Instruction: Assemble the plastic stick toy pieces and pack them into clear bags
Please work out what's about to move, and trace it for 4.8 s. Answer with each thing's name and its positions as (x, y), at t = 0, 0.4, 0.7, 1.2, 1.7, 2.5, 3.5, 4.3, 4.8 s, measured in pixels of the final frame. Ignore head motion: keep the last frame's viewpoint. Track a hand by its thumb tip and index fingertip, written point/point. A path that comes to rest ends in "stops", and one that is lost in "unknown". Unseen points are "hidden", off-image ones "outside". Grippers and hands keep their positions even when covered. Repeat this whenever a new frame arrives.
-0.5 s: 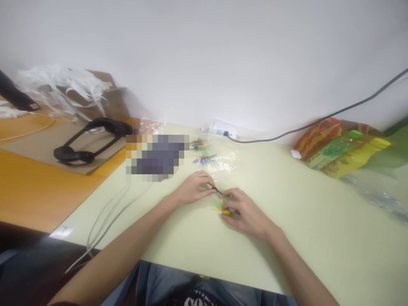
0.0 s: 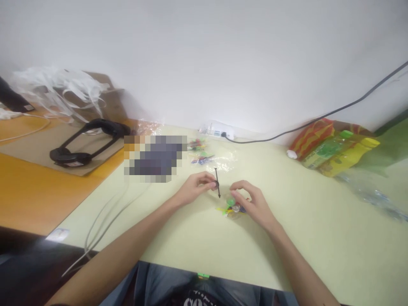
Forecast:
black plastic stick: (217, 183) (223, 187) (227, 191) (224, 189) (221, 183) (232, 172) (213, 182) (207, 191) (206, 196)
black round toy piece: (216, 184) (221, 189) (223, 193) (222, 191) (219, 187) (208, 180) (206, 183) (200, 193) (200, 193)
left hand: (217, 185)/(216, 184) (222, 192)/(223, 190) (224, 195)/(226, 193) (222, 192)/(227, 190) (223, 191)/(222, 186) (211, 181)/(211, 180) (212, 186)/(213, 187) (205, 193)/(206, 193) (206, 195)/(207, 197)
right hand: (233, 193)/(230, 194) (226, 195)/(226, 197) (239, 182)/(228, 179) (225, 196)/(228, 194) (222, 191)/(225, 194) (229, 179)/(232, 193) (214, 189)/(218, 202) (244, 180)/(247, 188) (237, 196)/(237, 200)

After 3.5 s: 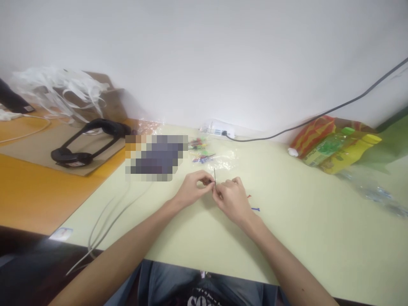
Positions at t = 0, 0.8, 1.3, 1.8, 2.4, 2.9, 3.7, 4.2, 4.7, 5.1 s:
black plastic stick: (215, 180) (209, 189) (209, 194) (213, 198) (208, 199) stops
black round toy piece: (208, 181) (204, 190) stops
green plastic stick: (231, 202) (231, 202) (231, 202) (230, 204) (231, 198) (229, 193) (219, 170) (217, 171) (220, 181) (227, 190)
green round toy piece: (233, 200) (233, 200) (233, 200) (231, 199) (231, 194) (232, 188) (213, 172) (211, 173) (219, 181) (224, 187)
yellow plastic stick: (228, 208) (228, 208) (228, 208) (228, 208) (228, 208) (228, 208) (232, 223) (238, 213) (243, 206) (251, 216)
yellow round toy piece: (230, 209) (230, 209) (230, 209) (230, 209) (230, 209) (230, 209) (229, 219) (237, 216) (243, 214) (248, 212)
left hand: (214, 184)/(215, 185) (207, 191)/(207, 191) (208, 193)/(209, 195) (209, 196)/(212, 192) (213, 197)/(215, 196) (214, 198)/(219, 191) (215, 176)/(219, 169) (212, 176)/(216, 172) (218, 186)/(223, 181) (220, 189)/(228, 186)
right hand: (215, 188)/(220, 200) (246, 178)/(248, 186) (239, 194)/(239, 198) (231, 201)/(229, 200) (234, 191)/(232, 192) (236, 184)/(235, 186) (224, 201)/(224, 201) (222, 215)/(216, 206) (243, 207)/(239, 203) (226, 180)/(224, 180)

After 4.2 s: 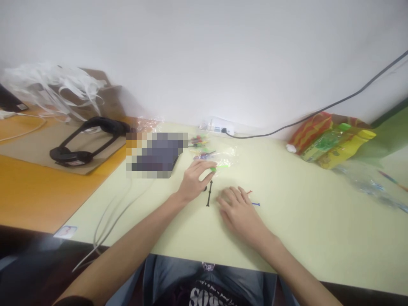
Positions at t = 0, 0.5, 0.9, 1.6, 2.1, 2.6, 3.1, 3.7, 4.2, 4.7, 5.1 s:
green plastic stick: (219, 167) (222, 177) (229, 184) (224, 178) (227, 180) (230, 188) (223, 195) (220, 199) stops
green round toy piece: (213, 169) (221, 177) (226, 182) (223, 178) (224, 179) (224, 185) (219, 191) (218, 191) (215, 191) stops
red plastic stick: (248, 193) hidden hidden (259, 188) (259, 188) (259, 188) (259, 188) hidden hidden (254, 193) (257, 192)
yellow plastic stick: (239, 208) (244, 200) (253, 210) stops
yellow round toy piece: (238, 211) (245, 209) (250, 208) stops
blue stick toy piece: (255, 204) hidden hidden (268, 203) stops
left hand: (214, 172)/(218, 168) (220, 182)/(225, 176) (222, 185)/(229, 181) (223, 182)/(224, 176) (224, 181)/(225, 178) (224, 189)/(225, 185) (220, 194)/(222, 191) (223, 196)/(224, 191) (221, 196)/(220, 195) (221, 197)/(221, 194) (223, 191)/(225, 188)
right hand: (224, 209)/(218, 201) (245, 202)/(240, 197) (228, 176)/(226, 176) (226, 184)/(225, 175) (229, 183)/(231, 193) (233, 189)/(237, 198) (227, 197)/(230, 206) (249, 185)/(251, 188) (249, 191)/(248, 194) (254, 190)/(252, 189) (257, 184)/(257, 186)

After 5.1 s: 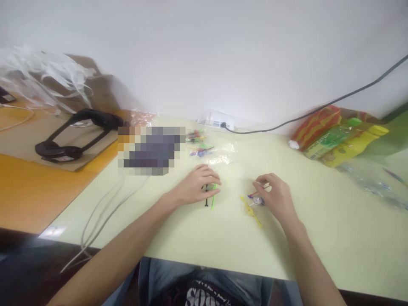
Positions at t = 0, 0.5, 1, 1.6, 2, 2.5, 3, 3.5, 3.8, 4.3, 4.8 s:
red plastic stick: (256, 192) (261, 180) (226, 193) (223, 176) (219, 175) (221, 176) (224, 181) (250, 161) (245, 171) (235, 199) (228, 198)
red round toy piece: hidden (265, 178) (227, 183) (219, 177) (218, 179) (219, 179) (221, 180) (220, 184) (224, 184) (222, 189) (221, 193)
left hand: (219, 191)/(222, 188) (220, 184)/(226, 177) (224, 192)/(230, 181) (218, 182)/(216, 177) (218, 183)/(217, 180) (219, 184)/(220, 179) (220, 183)/(220, 180) (220, 187)/(220, 186) (224, 187)/(225, 185) (222, 193)/(225, 190) (221, 197)/(224, 196)
right hand: (256, 183)/(257, 185) (267, 173)/(269, 176) (222, 181)/(229, 172) (225, 184)/(230, 183) (223, 185)/(220, 186) (226, 185)/(223, 189) (228, 184)/(226, 189) (253, 170)/(248, 174) (248, 174)/(241, 177) (233, 190)/(228, 188) (233, 187)/(227, 181)

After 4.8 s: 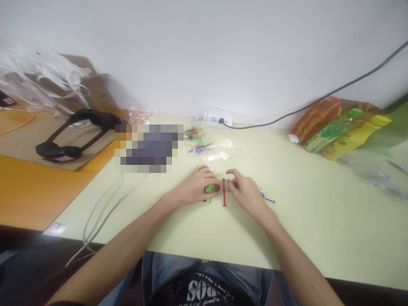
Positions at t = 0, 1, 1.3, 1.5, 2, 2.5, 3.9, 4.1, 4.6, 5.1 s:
yellow plastic stick: hidden (240, 197) (239, 195) (241, 204) (237, 200) (226, 188) (228, 188) (228, 188) (237, 188) (237, 183)
yellow round toy piece: hidden hidden hidden hidden (238, 199) (225, 190) (228, 192) (227, 192) (227, 189) (228, 192)
left hand: (218, 192)/(221, 191) (231, 202)/(240, 195) (228, 199)/(232, 201) (227, 195)/(232, 195) (224, 189)/(229, 186) (228, 196)/(229, 189) (229, 194)/(227, 193) (228, 195)/(227, 193) (228, 194)/(227, 189) (230, 197)/(228, 192)
right hand: (230, 182)/(225, 176) (235, 201)/(236, 205) (231, 199)/(233, 207) (244, 195)/(244, 198) (238, 199)/(237, 197) (230, 196)/(225, 190) (234, 196)/(230, 200) (233, 196)/(229, 202) (239, 191)/(239, 197) (243, 194)/(241, 198)

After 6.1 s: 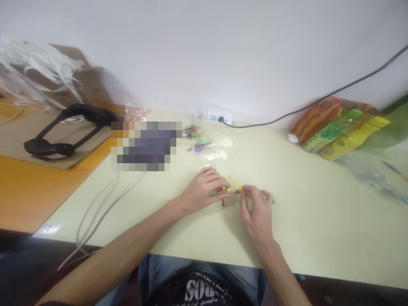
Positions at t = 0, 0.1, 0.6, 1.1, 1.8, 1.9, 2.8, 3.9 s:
yellow plastic stick: (237, 184) (237, 185) (237, 188) (237, 188) (236, 193) (235, 193) (232, 194) (232, 194)
blue stick toy piece: (265, 200) (265, 200) (265, 200) (265, 200) (265, 200) (264, 199) (252, 193) hidden
white stick toy piece: hidden hidden hidden hidden hidden hidden (254, 197) (252, 183)
left hand: (229, 196)/(229, 190) (229, 196)/(229, 190) (230, 195)/(230, 189) (230, 196)/(231, 192) (231, 194)/(233, 191) (230, 193)/(232, 191) (228, 192)/(234, 186) (230, 194)/(237, 179)
right hand: (244, 194)/(240, 194) (243, 194)/(240, 197) (242, 195)/(242, 201) (240, 196)/(241, 203) (237, 197)/(239, 204) (237, 196)/(237, 202) (256, 204)/(253, 192) (254, 189)/(255, 180)

